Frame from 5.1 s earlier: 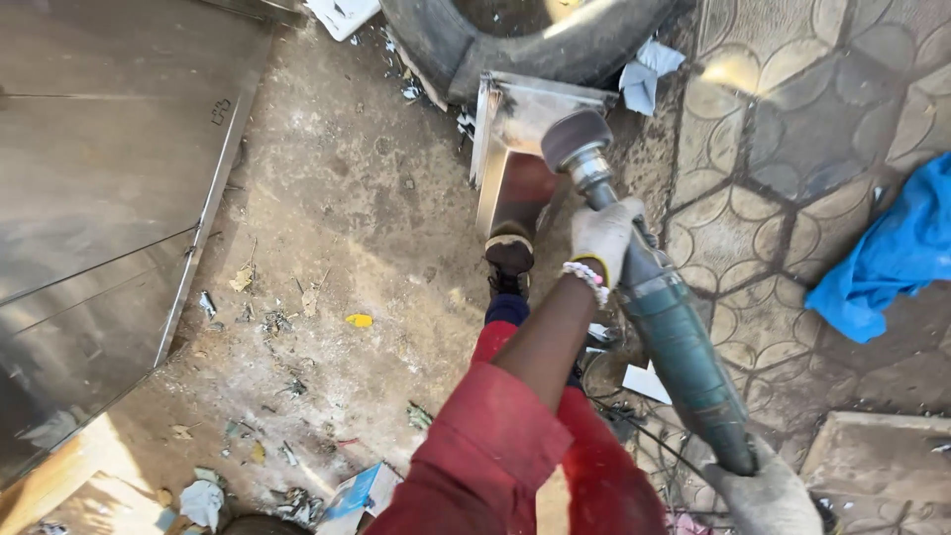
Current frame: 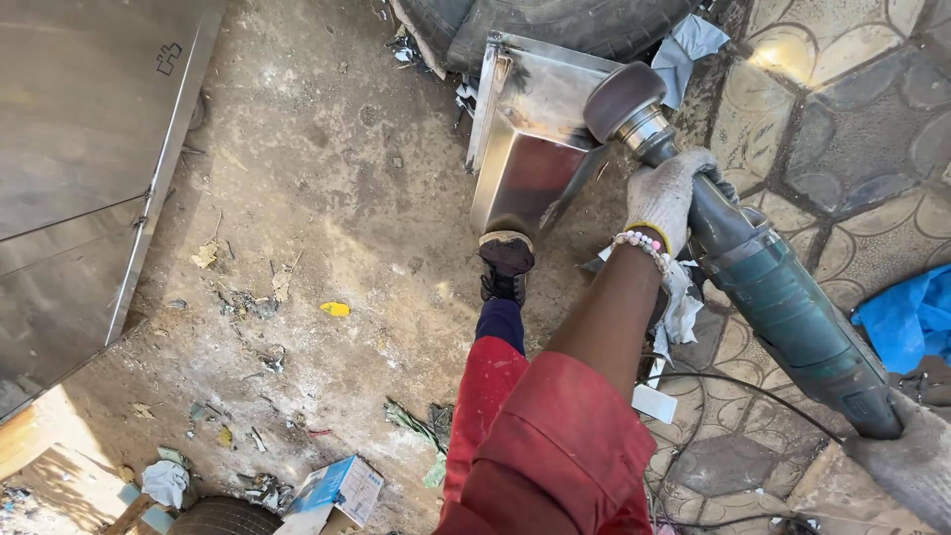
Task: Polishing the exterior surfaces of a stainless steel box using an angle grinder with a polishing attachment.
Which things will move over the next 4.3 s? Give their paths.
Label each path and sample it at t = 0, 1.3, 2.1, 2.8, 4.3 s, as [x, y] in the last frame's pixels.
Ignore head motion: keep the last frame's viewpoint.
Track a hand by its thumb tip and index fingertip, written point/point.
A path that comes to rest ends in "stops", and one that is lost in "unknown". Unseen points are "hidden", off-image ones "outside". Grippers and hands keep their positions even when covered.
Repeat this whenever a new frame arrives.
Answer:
teal angle grinder with polishing wheel: [750, 272] [631, 309] [617, 299] [651, 297] [718, 233]
left hand: [727, 162]/[695, 165] [646, 189]/[638, 195] [634, 183]/[629, 189] [657, 185]/[650, 189] [691, 126]/[671, 132]

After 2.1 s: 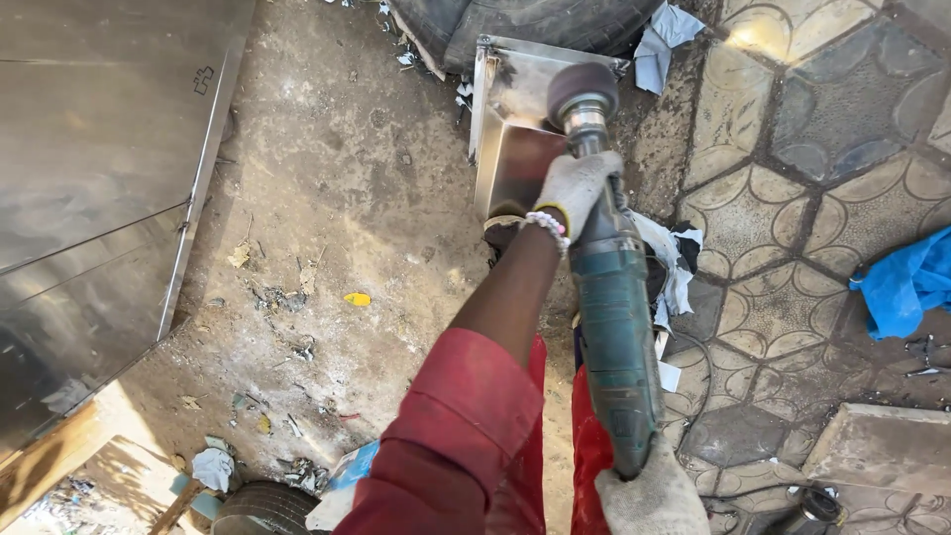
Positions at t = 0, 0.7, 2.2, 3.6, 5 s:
teal angle grinder with polishing wheel: [609, 270] [641, 267] [703, 207] [639, 282] [522, 244]
left hand: [619, 166]/[616, 172] [641, 167]/[635, 170] [671, 111]/[655, 117] [636, 179]/[620, 179] [534, 144]/[528, 148]
right hand: [608, 472]/[638, 453] [662, 462]/[680, 444] [775, 360]/[788, 345] [683, 455]/[697, 424] [520, 441]/[549, 429]

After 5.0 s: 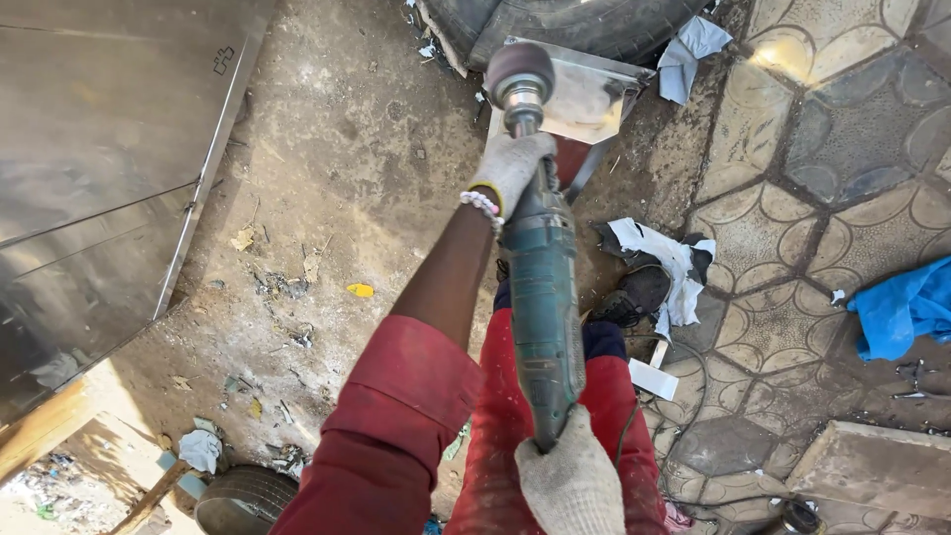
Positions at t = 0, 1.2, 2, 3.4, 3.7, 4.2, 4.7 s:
teal angle grinder with polishing wheel: [539, 248] [517, 244] [526, 254] [577, 292] [575, 287] [555, 301] [518, 297]
left hand: [557, 150]/[551, 154] [532, 142]/[534, 154] [539, 158]/[537, 155] [576, 158]/[571, 158] [602, 176]/[600, 179] [593, 196]/[574, 198] [540, 181]/[530, 181]
right hand: [525, 442]/[553, 431] [520, 446]/[534, 427] [515, 455]/[533, 436] [525, 475]/[542, 451] [523, 482]/[542, 462] [526, 460]/[540, 444] [515, 443]/[531, 424]

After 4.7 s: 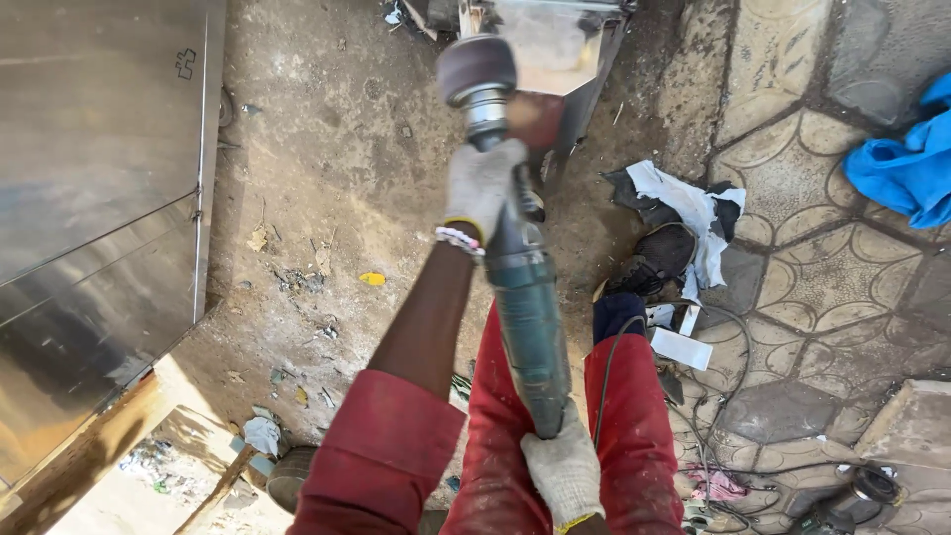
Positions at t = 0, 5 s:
teal angle grinder with polishing wheel: [520, 279] [658, 143]
left hand: [531, 148]/[524, 149] [556, 34]/[554, 47]

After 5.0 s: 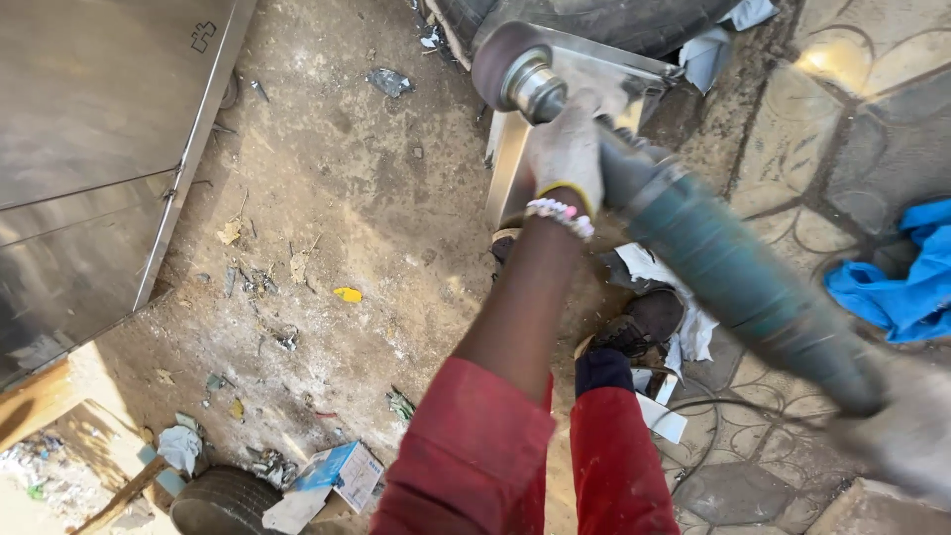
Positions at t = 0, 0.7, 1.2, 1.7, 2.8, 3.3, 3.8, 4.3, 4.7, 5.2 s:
teal angle grinder with polishing wheel: [676, 223] [637, 298] [592, 295] [544, 284] [549, 282] [537, 279] [623, 309] [510, 269] [591, 290] [565, 280]
left hand: [595, 103]/[588, 114] [659, 173]/[635, 178] [605, 174]/[603, 176] [566, 162]/[559, 158] [568, 162]/[564, 162] [560, 161]/[556, 158] [653, 184]/[639, 189] [531, 145]/[517, 147] [627, 166]/[613, 169] [595, 156]/[581, 149]

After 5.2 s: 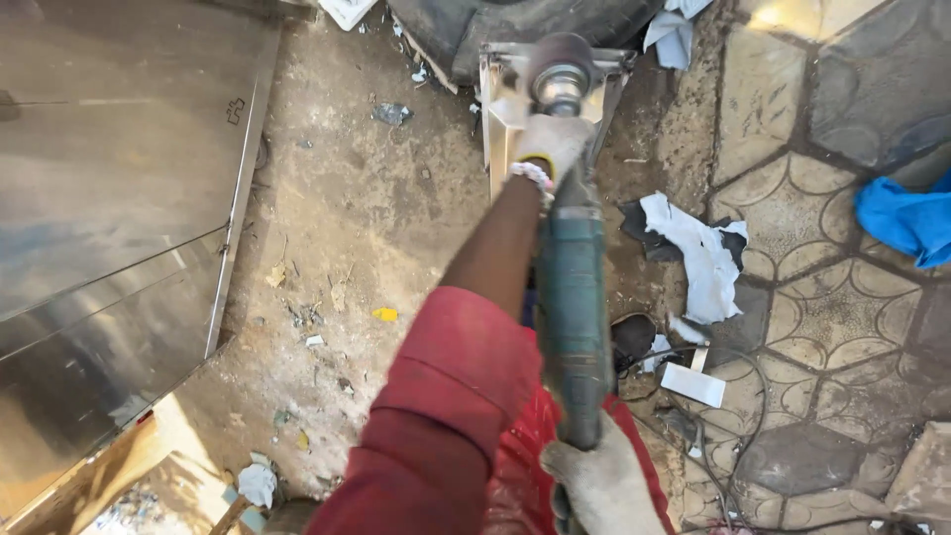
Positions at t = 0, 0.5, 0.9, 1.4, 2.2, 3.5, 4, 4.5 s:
teal angle grinder with polishing wheel: [572, 250] [523, 239] [590, 248] [509, 230] [521, 231] [611, 248] [498, 227] [606, 247]
left hand: [581, 135]/[570, 133] [533, 126]/[524, 122] [602, 135]/[594, 134] [518, 120]/[511, 119] [538, 121]/[529, 124] [618, 127]/[612, 135] [502, 123]/[501, 117] [630, 132]/[619, 132]
right hand: [544, 451]/[563, 441] [530, 446]/[551, 438] [547, 446]/[564, 447] [502, 426]/[516, 420] [500, 429]/[520, 423] [561, 450]/[578, 442] [486, 425]/[500, 417] [555, 447]/[574, 436]

